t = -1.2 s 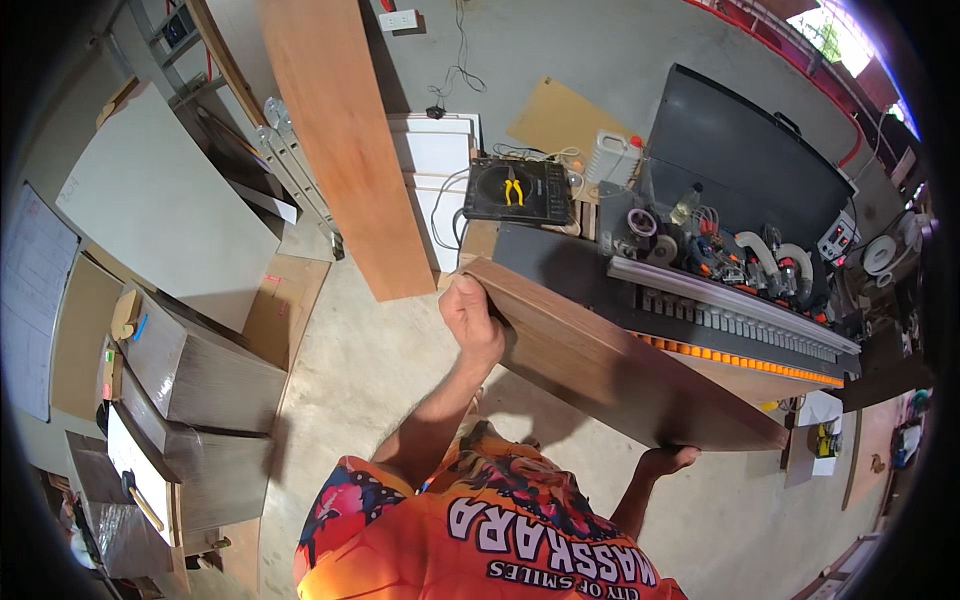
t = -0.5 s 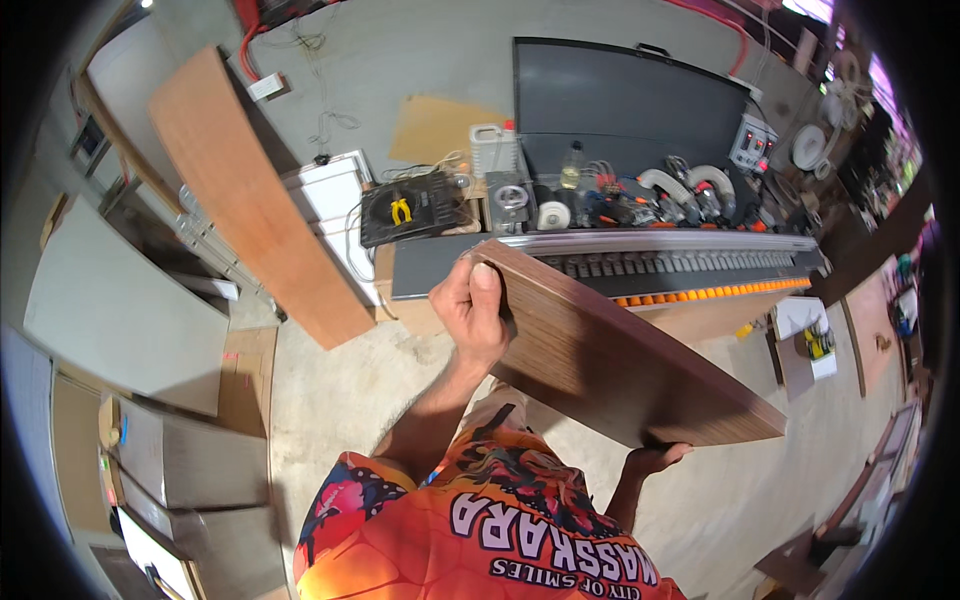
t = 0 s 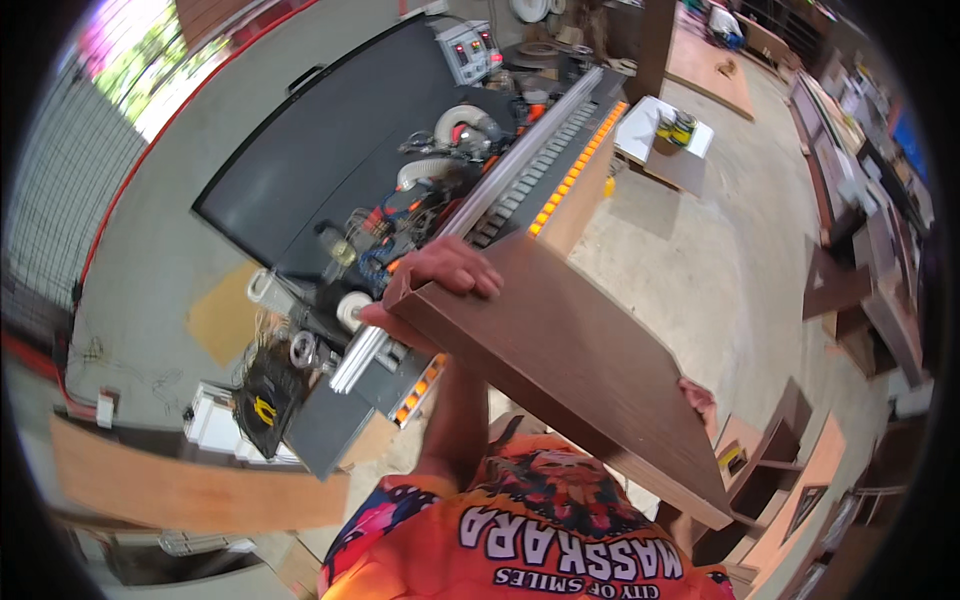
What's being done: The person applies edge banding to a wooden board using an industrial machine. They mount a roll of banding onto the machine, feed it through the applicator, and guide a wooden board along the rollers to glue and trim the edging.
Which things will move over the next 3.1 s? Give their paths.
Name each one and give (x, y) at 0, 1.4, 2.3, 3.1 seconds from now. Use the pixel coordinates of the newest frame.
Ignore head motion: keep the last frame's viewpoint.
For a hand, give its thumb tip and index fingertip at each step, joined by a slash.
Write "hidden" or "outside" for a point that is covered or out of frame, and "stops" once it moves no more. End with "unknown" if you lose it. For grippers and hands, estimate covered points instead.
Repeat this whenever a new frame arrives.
dark brown wooden board: (570, 360) (780, 299) (819, 394) (832, 290)
left hand: (342, 326)/(462, 282) (759, 204)/(756, 208) (846, 374)/(835, 385) (827, 282)/(823, 282)
right hand: (689, 401)/(687, 398) (813, 322)/(808, 356) (816, 399)/(817, 416) (831, 286)/(836, 286)

